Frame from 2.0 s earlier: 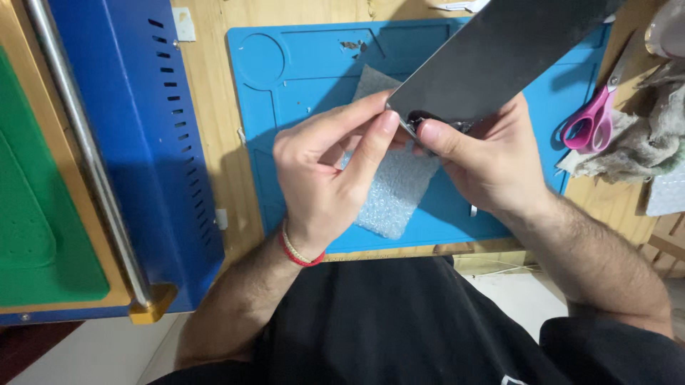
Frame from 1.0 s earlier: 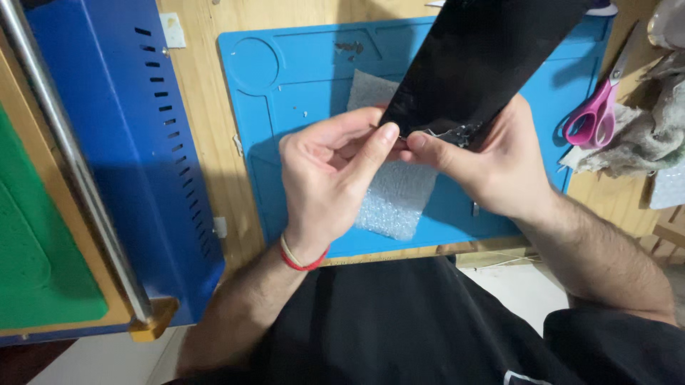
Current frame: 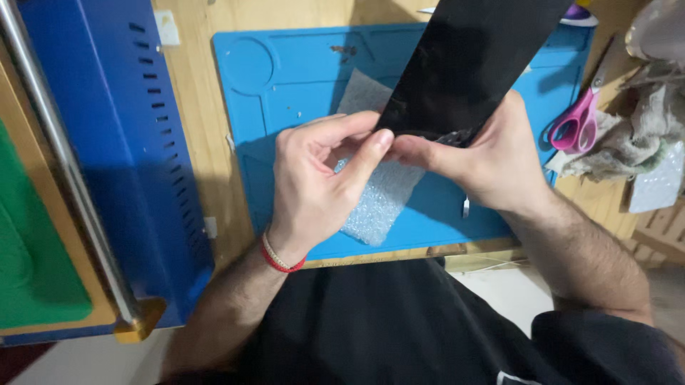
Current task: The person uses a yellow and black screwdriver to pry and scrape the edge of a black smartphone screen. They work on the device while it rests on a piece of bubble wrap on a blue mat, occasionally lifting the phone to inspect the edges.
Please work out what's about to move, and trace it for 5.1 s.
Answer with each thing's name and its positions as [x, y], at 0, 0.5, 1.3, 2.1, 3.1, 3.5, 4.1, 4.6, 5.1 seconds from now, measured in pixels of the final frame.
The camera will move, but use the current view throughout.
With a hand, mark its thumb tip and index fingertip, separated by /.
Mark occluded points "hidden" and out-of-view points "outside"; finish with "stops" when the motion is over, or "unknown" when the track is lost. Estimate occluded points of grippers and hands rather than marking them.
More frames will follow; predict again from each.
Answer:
black smartphone with cracked screen: [471, 64] [451, 62] [446, 66] [457, 70] [461, 71] [476, 58] [410, 75] [418, 107] [443, 108]
left hand: [386, 133]/[383, 135] [376, 128]/[378, 139] [371, 131]/[375, 155] [378, 130]/[378, 140] [377, 134]/[384, 133] [408, 165]/[386, 127] [384, 137]/[394, 42] [367, 119]/[438, 77] [386, 123]/[454, 94]
right hand: [390, 146]/[403, 123] [406, 145]/[398, 112] [418, 157]/[401, 110] [404, 141]/[387, 99] [415, 160]/[396, 122] [460, 136]/[468, 94] [416, 188]/[425, 187] [383, 170]/[387, 172] [411, 165]/[413, 183]

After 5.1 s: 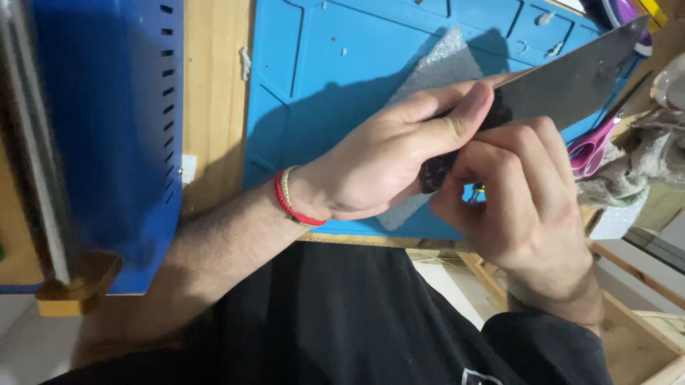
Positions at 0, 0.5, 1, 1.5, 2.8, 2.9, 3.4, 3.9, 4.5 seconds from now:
black smartphone with cracked screen: [541, 96] [533, 83] [539, 82] [507, 48] [483, 53] [487, 57] [484, 64] [485, 59] [502, 57]
left hand: [483, 94]/[540, 85] [471, 81]/[518, 54] [491, 98]/[542, 61] [442, 98]/[459, 33] [480, 102]/[483, 3] [482, 102]/[491, 4] [470, 111]/[483, 20] [477, 109]/[485, 14] [481, 100]/[506, 39]
right hand: [470, 151]/[469, 172] [568, 142]/[526, 159] [461, 147]/[460, 139] [538, 108]/[523, 132] [437, 155]/[459, 132] [441, 145]/[468, 139] [500, 129]/[505, 142] [451, 137]/[458, 137] [461, 129]/[471, 138]

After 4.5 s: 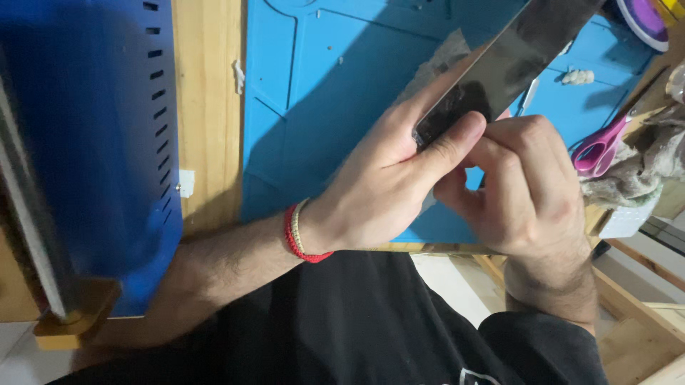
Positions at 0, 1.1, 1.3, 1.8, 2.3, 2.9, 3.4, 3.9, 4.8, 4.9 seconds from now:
black smartphone with cracked screen: [503, 70] [478, 58] [496, 61] [489, 74] [484, 63] [513, 169] [531, 235] [445, 180] [429, 187] [432, 185]
left hand: [481, 116]/[508, 48] [457, 111]/[467, 39] [469, 115]/[479, 27] [485, 127]/[491, 36] [467, 115]/[476, 33] [309, 253]/[436, 130] [576, 255]/[635, 96] [458, 180]/[477, 125] [447, 166]/[491, 123] [445, 165]/[490, 129]
right hand: [462, 140]/[473, 149] [559, 132]/[576, 142] [501, 138]/[513, 146] [474, 136]/[480, 143] [494, 127]/[526, 161] [681, 147]/[672, 116] [579, 164]/[618, 134] [503, 125]/[498, 130] [484, 133]/[496, 134] [494, 138]/[510, 147]

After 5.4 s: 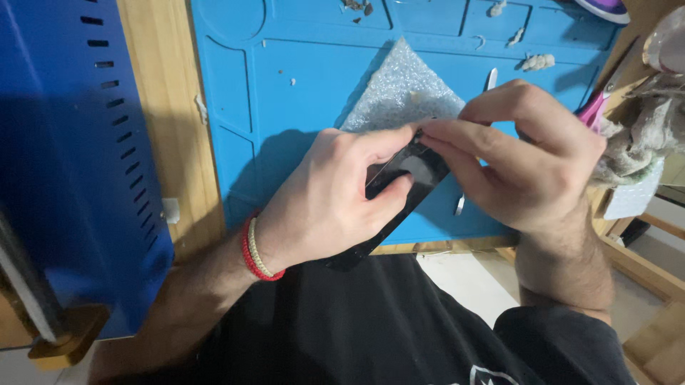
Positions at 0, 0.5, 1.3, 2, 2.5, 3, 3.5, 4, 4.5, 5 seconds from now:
black smartphone with cracked screen: [394, 195] [394, 194] [394, 193] [394, 184] [389, 192] [383, 198] [386, 190] [395, 178] [404, 162] [404, 156]
left hand: [408, 175]/[422, 155] [410, 179]/[432, 148] [408, 176]/[419, 119] [408, 179]/[431, 140] [399, 172]/[438, 134] [391, 180]/[427, 121] [390, 174]/[412, 88] [397, 175]/[412, 75] [404, 178]/[423, 80] [395, 172]/[419, 91]
right hand: [439, 117]/[426, 124] [448, 113]/[439, 131] [540, 131]/[538, 184] [437, 121]/[444, 128] [451, 123]/[456, 131] [475, 117]/[498, 108] [431, 112]/[427, 125] [432, 115]/[429, 128] [445, 111]/[440, 128] [457, 122]/[467, 135]

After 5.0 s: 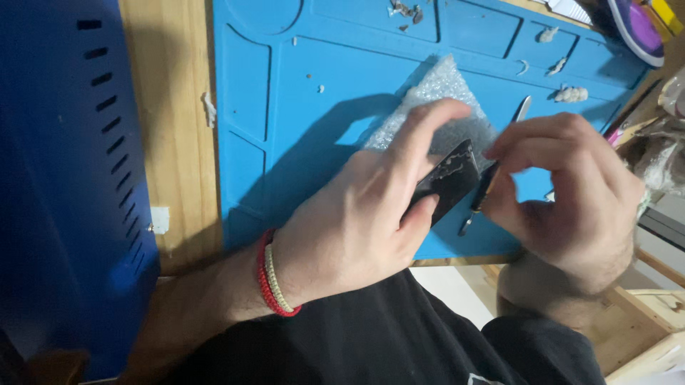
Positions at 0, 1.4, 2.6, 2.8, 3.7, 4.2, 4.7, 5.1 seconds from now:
black smartphone with cracked screen: [441, 187] [442, 188] [436, 196] [435, 192] [409, 236] stops
left hand: [425, 201]/[471, 122] [423, 199]/[481, 137] [425, 202]/[474, 85] [431, 201]/[482, 116] [432, 212]/[469, 160] [427, 206]/[427, 201] [433, 206]/[414, 205] [431, 205]/[437, 200]
right hand: [500, 156]/[507, 170] [464, 181]/[495, 158] [468, 130]/[466, 143] [490, 132]/[477, 144] [503, 125]/[508, 122] [465, 150]/[462, 164] [464, 158]/[468, 158] [464, 185]/[506, 185]

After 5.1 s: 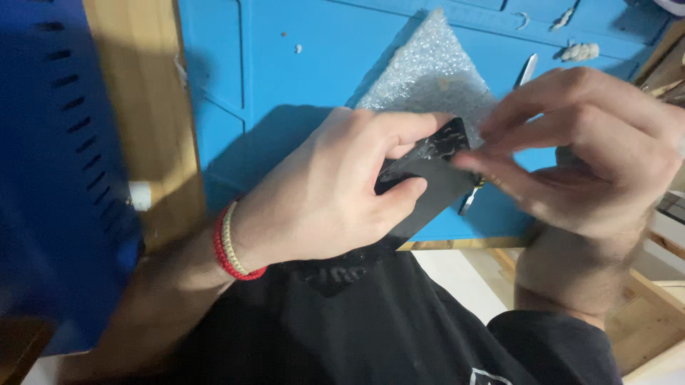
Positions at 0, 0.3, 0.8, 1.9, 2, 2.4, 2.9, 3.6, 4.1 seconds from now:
black smartphone with cracked screen: [396, 205] [400, 204] [460, 216] [481, 181] [479, 180] [494, 181] [443, 226] [536, 260] [493, 222]
yellow and black screwdriver (pry tool): [477, 184] [477, 184] [477, 184] [477, 184] [477, 184] [477, 184] [477, 184] [654, 181] [440, 222]
left hand: [419, 177]/[425, 170] [426, 185]/[456, 120] [467, 206]/[506, 123] [473, 154]/[480, 105] [479, 158]/[474, 110] [505, 192]/[496, 111] [439, 134]/[424, 116] [529, 197]/[483, 192] [492, 178]/[466, 132]
right hand: [455, 155]/[500, 152] [626, 78]/[556, 107] outside/[643, 112] [495, 125]/[528, 123] [497, 126]/[532, 125] [518, 121]/[557, 123] [649, 94]/[610, 113] outside/[611, 218] [475, 250]/[469, 234]

